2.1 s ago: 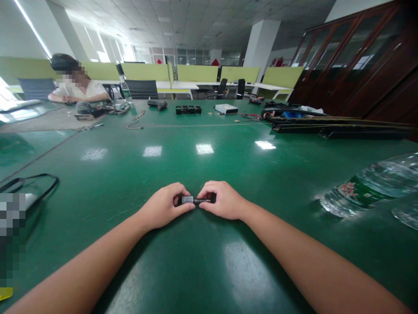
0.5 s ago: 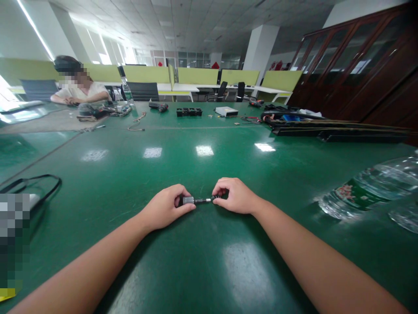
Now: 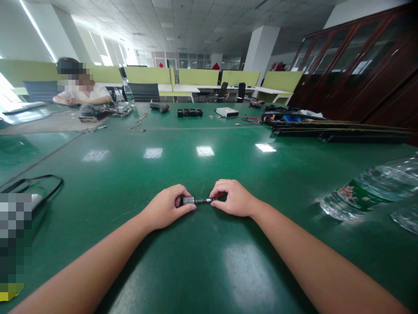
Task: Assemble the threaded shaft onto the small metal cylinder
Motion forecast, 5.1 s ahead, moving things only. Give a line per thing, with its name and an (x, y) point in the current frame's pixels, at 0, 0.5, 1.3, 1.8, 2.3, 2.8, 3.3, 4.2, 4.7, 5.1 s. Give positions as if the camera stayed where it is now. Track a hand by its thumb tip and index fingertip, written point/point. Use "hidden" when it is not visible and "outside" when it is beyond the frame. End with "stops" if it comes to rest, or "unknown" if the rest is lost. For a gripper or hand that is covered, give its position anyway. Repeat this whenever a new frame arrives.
black threaded shaft: (217, 199) (210, 201) (208, 203) (206, 202) (207, 202) (208, 203) (211, 203) (214, 202) (221, 199) (216, 199)
right hand: (213, 204)/(212, 201) (205, 206)/(197, 196) (201, 210)/(197, 201) (199, 209)/(196, 204) (201, 208)/(198, 204) (203, 208)/(200, 205) (206, 208)/(203, 205) (209, 207)/(208, 205) (216, 204)/(216, 203) (211, 204)/(209, 202)

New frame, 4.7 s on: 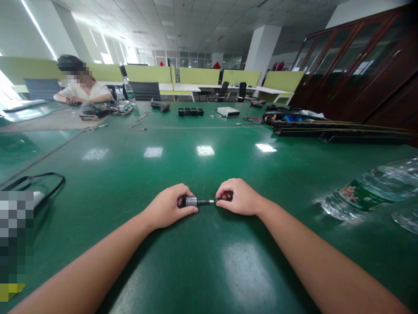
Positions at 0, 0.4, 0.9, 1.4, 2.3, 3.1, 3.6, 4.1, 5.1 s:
black threaded shaft: (223, 198) (218, 198) (213, 201) (210, 200) (208, 202) (208, 202) (209, 202) stops
right hand: (218, 203)/(218, 202) (213, 203)/(211, 201) (209, 208)/(198, 195) (206, 205)/(200, 199) (202, 208)/(198, 204) (203, 207)/(199, 205) (203, 207)/(200, 205) (205, 207)/(201, 205) (208, 208)/(203, 205)

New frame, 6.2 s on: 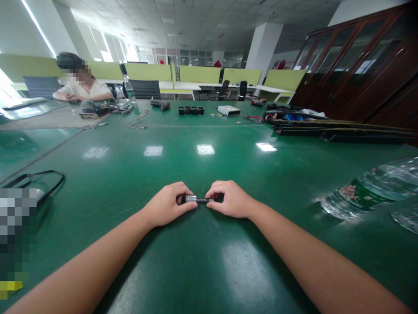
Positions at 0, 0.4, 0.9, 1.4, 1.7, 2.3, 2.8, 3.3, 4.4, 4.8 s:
black threaded shaft: (214, 200) (216, 199) (223, 194) (218, 197) (211, 199) (210, 200) (209, 201) (208, 199) (210, 200) (212, 201)
right hand: (208, 205)/(206, 203) (211, 204)/(209, 201) (219, 200)/(217, 199) (212, 203)/(209, 200) (207, 204)/(199, 198) (207, 204)/(201, 201) (206, 206)/(201, 202) (201, 205)/(198, 202) (206, 205)/(202, 204) (208, 205)/(204, 204)

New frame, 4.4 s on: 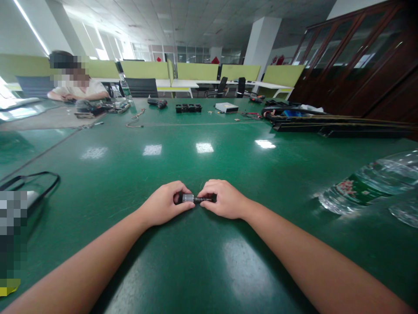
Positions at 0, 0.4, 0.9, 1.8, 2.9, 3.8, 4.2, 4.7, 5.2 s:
black threaded shaft: (207, 199) (209, 199) (212, 198) (217, 193) (209, 198) stops
right hand: (202, 204)/(198, 202) (204, 204)/(200, 202) (208, 203)/(204, 202) (213, 198)/(210, 196) (205, 203)/(195, 194) (199, 205)/(194, 201) (201, 206)/(195, 202) (204, 204)/(197, 202) (206, 203)/(198, 202)

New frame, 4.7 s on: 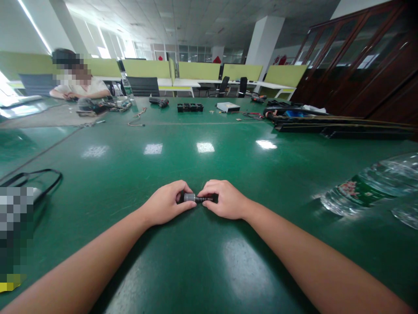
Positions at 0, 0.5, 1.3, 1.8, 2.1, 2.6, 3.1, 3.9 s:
black threaded shaft: (208, 198) (210, 198) (212, 198) (215, 198) (216, 197) (220, 193) (217, 195) (207, 195)
right hand: (205, 203)/(198, 201) (208, 202)/(199, 201) (208, 203)/(203, 202) (210, 202)/(207, 201) (212, 202)/(209, 200) (216, 198)/(213, 197) (212, 200)/(208, 198) (201, 200)/(197, 196)

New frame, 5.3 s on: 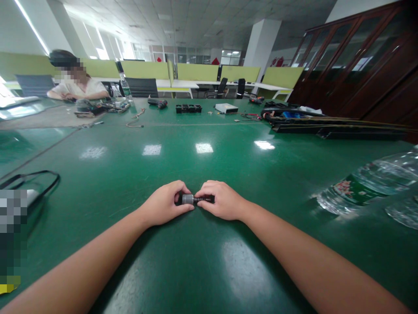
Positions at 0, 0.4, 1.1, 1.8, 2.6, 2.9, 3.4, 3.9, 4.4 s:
black threaded shaft: (205, 199) (206, 199) (209, 200) (212, 199) (217, 196) (219, 194) (208, 199) stops
right hand: (200, 203)/(195, 202) (201, 203)/(197, 202) (204, 204)/(201, 202) (207, 204)/(205, 202) (213, 201)/(211, 199) (214, 200)/(212, 198) (205, 204)/(195, 197) (202, 201)/(196, 199) (199, 203)/(196, 200)

